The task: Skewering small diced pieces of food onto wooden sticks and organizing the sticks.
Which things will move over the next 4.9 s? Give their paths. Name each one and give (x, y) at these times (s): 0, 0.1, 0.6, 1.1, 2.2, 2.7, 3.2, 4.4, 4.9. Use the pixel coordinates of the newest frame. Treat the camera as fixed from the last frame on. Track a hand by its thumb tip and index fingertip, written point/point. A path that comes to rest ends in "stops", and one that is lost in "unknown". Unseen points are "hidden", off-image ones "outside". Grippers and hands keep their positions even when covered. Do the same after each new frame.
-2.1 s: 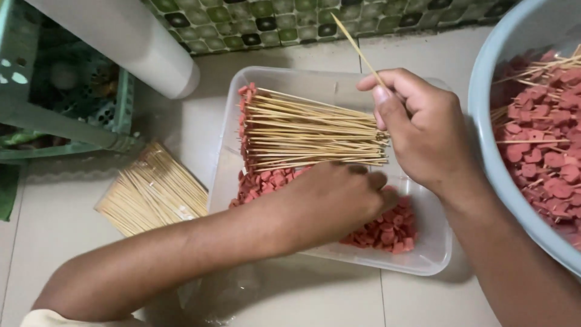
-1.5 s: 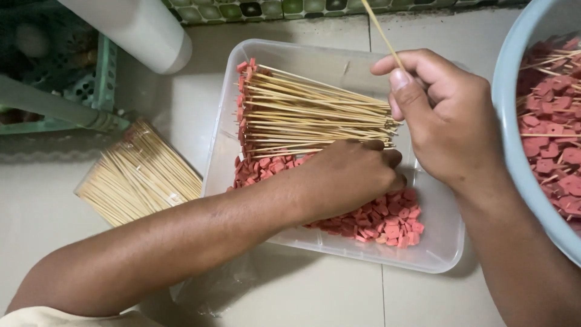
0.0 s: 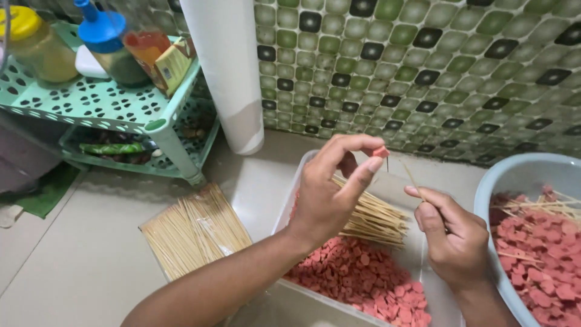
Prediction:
single wooden skewer: (420, 193) (419, 198) (412, 195) (415, 199) (413, 202) (398, 198) (373, 207) (351, 185) (351, 188)
small pink food piece: (381, 153) (383, 153) (389, 163) (392, 163) (391, 173) (364, 175) (335, 189) (313, 170) (314, 168)
left hand: (379, 165)/(380, 144) (380, 164)/(380, 144) (386, 173)/(386, 159) (389, 177)/(388, 167) (382, 177)/(386, 170) outside/(413, 312) outside/(399, 317) (414, 326)/(394, 317) (418, 326)/(402, 320)
right hand: (423, 210)/(413, 192) (419, 211)/(413, 193) (418, 212)/(409, 195) (417, 212)/(409, 197) (415, 214)/(406, 200) (405, 212)/(393, 201) (385, 217)/(376, 207) (357, 190)/(355, 186) (355, 194)/(354, 189)

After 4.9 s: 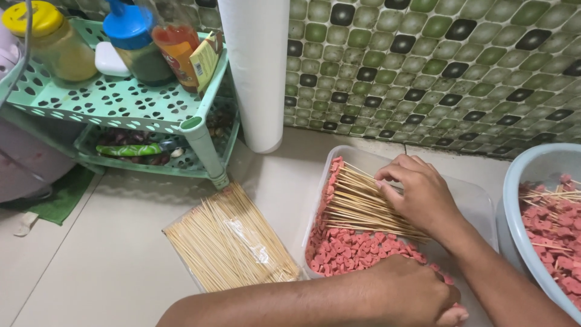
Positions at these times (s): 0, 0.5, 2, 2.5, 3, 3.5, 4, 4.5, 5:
clear plastic bag of skewers: (232, 243) (232, 243) (232, 243) (232, 257) (243, 242) (237, 247) (233, 239) stops
left hand: (459, 313)/(436, 307) (458, 312)/(435, 304) (473, 309)/(476, 298) outside (254, 326)/(244, 309) outside/(232, 324) outside outside/(223, 326) outside/(223, 321)
right hand: (382, 186)/(380, 181) (380, 188)/(380, 183) (398, 177)/(395, 170) (405, 242)/(399, 234) outside/(293, 323) (272, 314)/(264, 295) (263, 304)/(270, 294) (266, 298)/(271, 290) (261, 306)/(268, 295)

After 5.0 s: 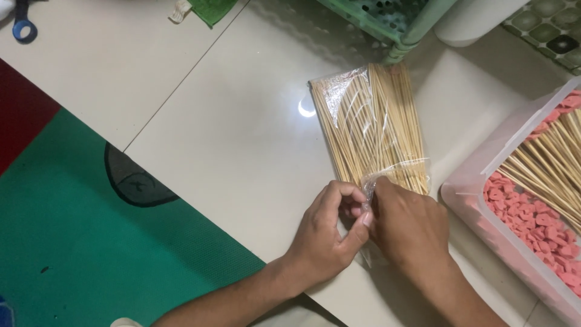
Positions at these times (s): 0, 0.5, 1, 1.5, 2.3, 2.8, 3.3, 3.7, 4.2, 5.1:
clear plastic bag of skewers: (370, 130) (370, 131) (371, 132) (372, 138) (365, 137) (363, 138) (353, 135) stops
bunch of wooden skewers: hidden hidden hidden (380, 186) (418, 212) (552, 277) outside outside outside outside
left hand: (364, 219)/(362, 202) (364, 218)/(362, 202) (364, 220)/(362, 203) (396, 289)/(400, 279) (387, 255)/(409, 225) (429, 269)/(446, 269) outside outside outside outside
right hand: (374, 208)/(385, 203) (371, 215)/(384, 207) (374, 209)/(383, 206) (390, 220)/(397, 202) (461, 269)/(451, 245) outside outside outside/(573, 249) outside outside

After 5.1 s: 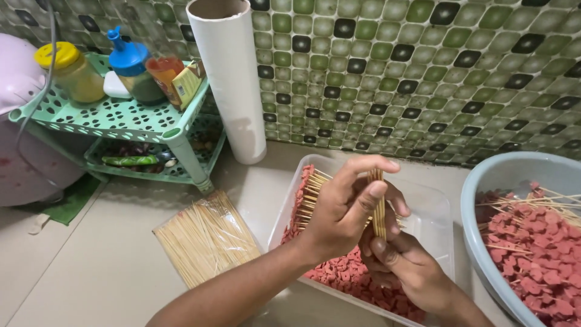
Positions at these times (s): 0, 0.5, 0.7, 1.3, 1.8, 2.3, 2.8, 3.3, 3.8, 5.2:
bunch of wooden skewers: (379, 213) (381, 214) (385, 212) (372, 211) (361, 216) (361, 211) (362, 211) (384, 196) (387, 206) (385, 203)
left hand: (383, 189)/(393, 169) (390, 195)/(396, 170) (393, 195)/(398, 169) (341, 245)/(348, 237) (338, 263)/(355, 264) (348, 272)/(358, 271) (346, 268)/(351, 266) (346, 185)/(346, 176) (338, 175)/(337, 157) (336, 173)/(336, 159)
right hand: (379, 242)/(368, 255) (380, 241)/(363, 236) (384, 239)/(368, 201) (381, 237)/(366, 233) (375, 241)/(356, 230) (372, 235)/(356, 223) (374, 238)/(360, 218) (391, 223)/(380, 212) (386, 230)/(382, 212) (388, 224)/(379, 218)

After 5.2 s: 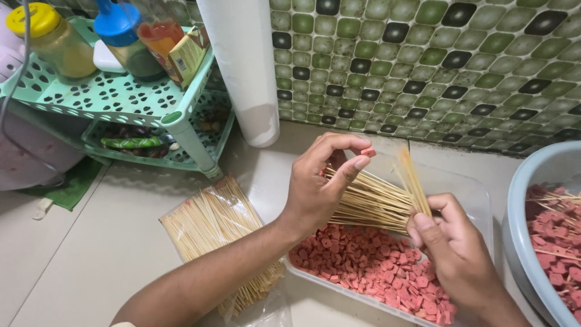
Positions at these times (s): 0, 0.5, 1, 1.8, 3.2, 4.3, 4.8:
bunch of wooden skewers: (418, 195) (419, 196) (418, 197) (421, 194) (369, 145) (366, 145) (379, 199)
small pink food piece: (369, 153) (371, 154) (373, 158) (384, 165) (320, 148) (319, 152) hidden
single wooden skewer: hidden (411, 196) (404, 204) (407, 204) (364, 156) hidden hidden
left hand: (366, 162)/(366, 145) (368, 164)/(368, 147) (369, 167)/(368, 154) (378, 178)/(377, 164) (397, 302)/(384, 299) (404, 303)/(389, 300) (375, 247)/(371, 240)
right hand: (422, 220)/(410, 212) (421, 224)/(418, 206) (420, 223)/(409, 212) (421, 221)/(412, 212) (382, 161)/(381, 155) (382, 161)/(379, 155) (402, 222)/(398, 226)

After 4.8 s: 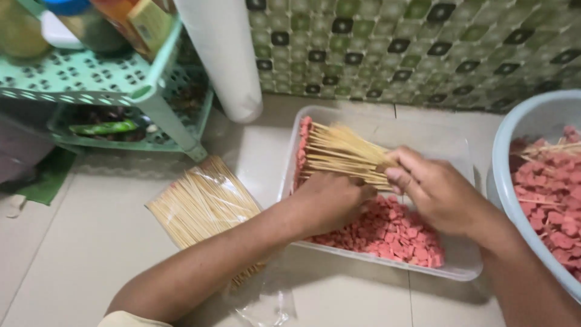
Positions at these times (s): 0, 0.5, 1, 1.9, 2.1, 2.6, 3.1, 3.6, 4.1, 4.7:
bunch of wooden skewers: (370, 154) (377, 183) (381, 181) (376, 183) (374, 182) (381, 176) (398, 160) (415, 162) (417, 161) (421, 160)
small pink food piece: hidden hidden hidden hidden hidden hidden hidden (352, 108) (364, 117) (366, 120)
left hand: (368, 201)/(363, 196) (359, 214)/(371, 211) (363, 223)/(383, 217) (359, 230)/(383, 227) (359, 229)/(385, 230) (360, 240)/(365, 231) (409, 217)/(417, 204) (348, 116)/(359, 101) (358, 122)/(370, 110) (361, 126)/(374, 113)
right hand: (394, 174)/(390, 179) (403, 203)/(404, 203) (408, 201)/(401, 190) (404, 200)/(402, 195) (406, 202)/(402, 195) (406, 196)/(399, 186) (413, 186)/(405, 167) (418, 183)/(421, 163) stops

